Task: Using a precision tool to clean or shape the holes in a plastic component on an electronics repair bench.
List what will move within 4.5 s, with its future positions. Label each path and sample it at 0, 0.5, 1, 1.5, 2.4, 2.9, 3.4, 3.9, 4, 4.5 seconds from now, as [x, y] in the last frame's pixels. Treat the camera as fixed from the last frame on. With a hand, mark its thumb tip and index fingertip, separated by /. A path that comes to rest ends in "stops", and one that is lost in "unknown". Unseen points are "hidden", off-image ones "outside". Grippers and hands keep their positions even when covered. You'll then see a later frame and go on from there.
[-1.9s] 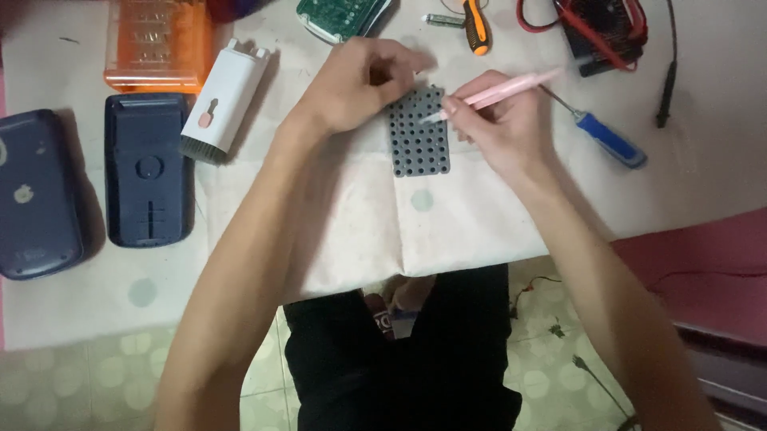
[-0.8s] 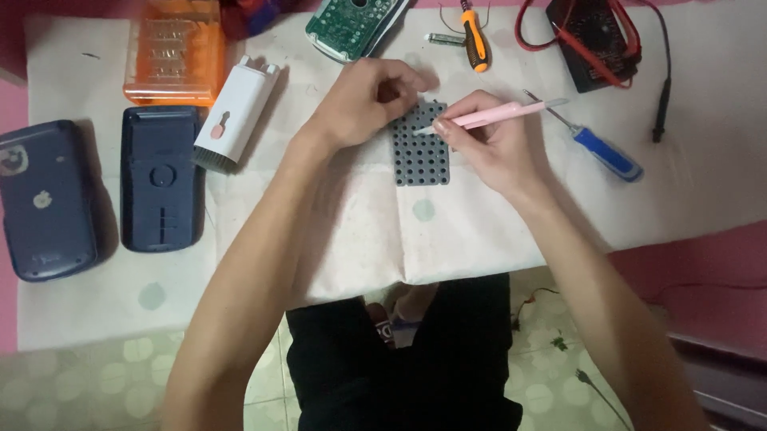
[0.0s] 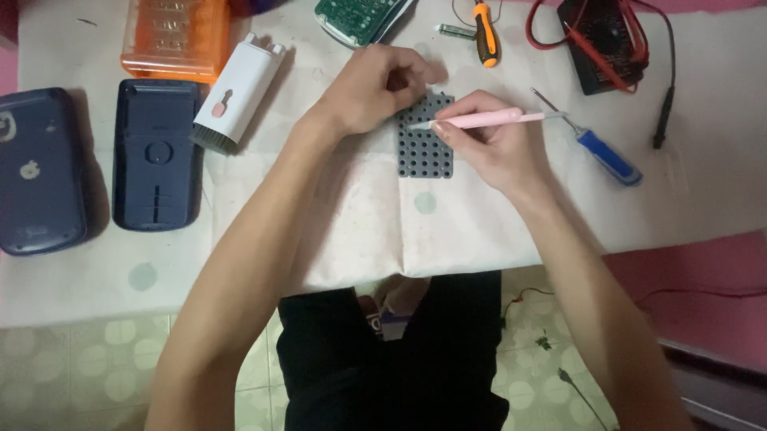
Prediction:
pink precision cleaning pen: [484, 120] [481, 120] [482, 119] [482, 118] [481, 129] [472, 135] stops
left hand: [415, 89]/[431, 87] [417, 87]/[433, 85] [421, 87]/[436, 84] [420, 88]/[435, 82] [419, 84]/[427, 78] [408, 96]/[422, 81] [408, 94]/[428, 82] [409, 86]/[438, 72] [411, 84]/[437, 71] [424, 102]/[427, 89]

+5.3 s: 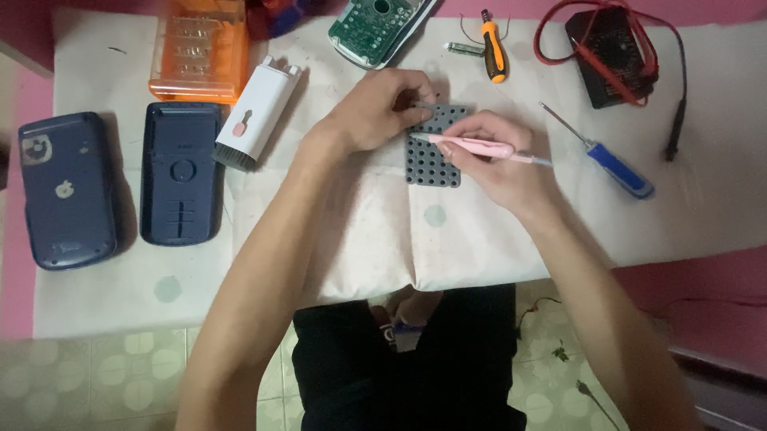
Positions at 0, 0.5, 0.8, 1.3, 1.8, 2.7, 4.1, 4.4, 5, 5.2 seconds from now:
gray perforated keypad membrane: [435, 146] [437, 143] [439, 131] stops
left hand: [429, 113]/[428, 111] [432, 110]/[430, 111] [435, 98]/[433, 100] [432, 105]/[430, 103] stops
right hand: [441, 154]/[442, 141] [438, 155]/[440, 145] [453, 139]/[462, 134] [440, 147]/[447, 141] [442, 149]/[446, 141] [443, 149]/[448, 143] [441, 149]/[446, 146] [441, 148]/[446, 146] [449, 143]/[454, 139] [447, 145]/[455, 145]

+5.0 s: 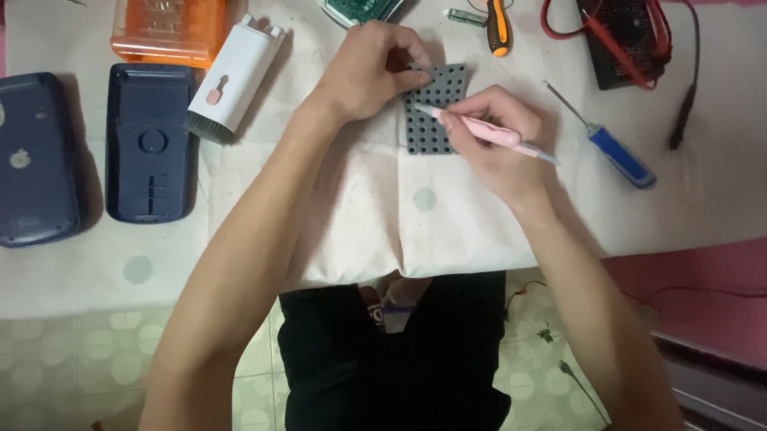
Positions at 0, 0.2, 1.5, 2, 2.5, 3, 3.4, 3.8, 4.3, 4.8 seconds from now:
pink precision cleaning pen: [485, 132] [482, 136] [483, 142] [481, 144] [492, 136] [491, 141] [490, 138] [491, 141] [503, 134] [499, 137]
right hand: [443, 118]/[449, 114] [441, 120]/[449, 121] [442, 122]/[451, 128] [440, 122]/[449, 128] [451, 115]/[459, 118] [450, 120]/[460, 127] [446, 115]/[459, 124] [444, 118]/[456, 127] [464, 109]/[474, 122] [458, 111]/[469, 125]

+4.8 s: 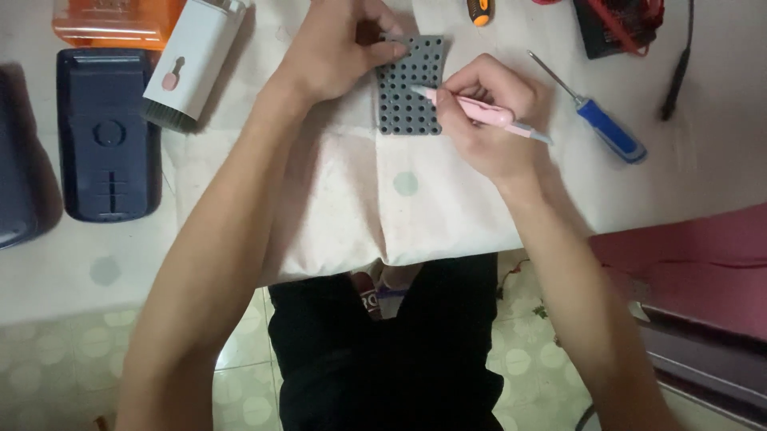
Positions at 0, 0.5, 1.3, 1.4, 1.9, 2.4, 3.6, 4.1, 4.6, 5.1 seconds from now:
pink precision cleaning pen: [481, 113] [481, 112] [497, 104] [494, 104] [490, 107] [488, 108] [493, 105] [498, 104] [499, 102] [488, 112]
left hand: [405, 48]/[400, 42] [404, 47]/[400, 47] [404, 47]/[402, 45] [402, 47]/[398, 45] [401, 50]/[397, 52] [417, 75]/[392, 49] stops
right hand: [436, 86]/[448, 100] [439, 89]/[446, 101] [462, 80]/[466, 90] [459, 82]/[463, 94] [452, 83]/[456, 93] [453, 83]/[458, 97] [455, 83]/[461, 95] [462, 83]/[467, 91] [464, 80]/[470, 89] [450, 90]/[456, 102]

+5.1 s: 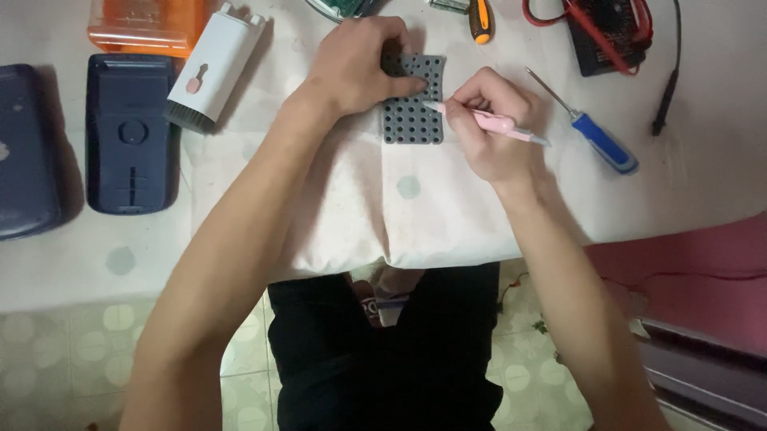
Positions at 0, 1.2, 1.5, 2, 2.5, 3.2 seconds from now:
pink precision cleaning pen: [488, 122] [504, 112] [499, 111] [498, 110] [494, 112] [491, 114]
left hand: [421, 88]/[401, 63] [422, 86]/[414, 59] stops
right hand: [452, 101]/[458, 112] [475, 105]/[470, 108] [470, 102]/[470, 111] [463, 96]/[465, 104] [459, 96]/[462, 104] [458, 101]/[466, 108]

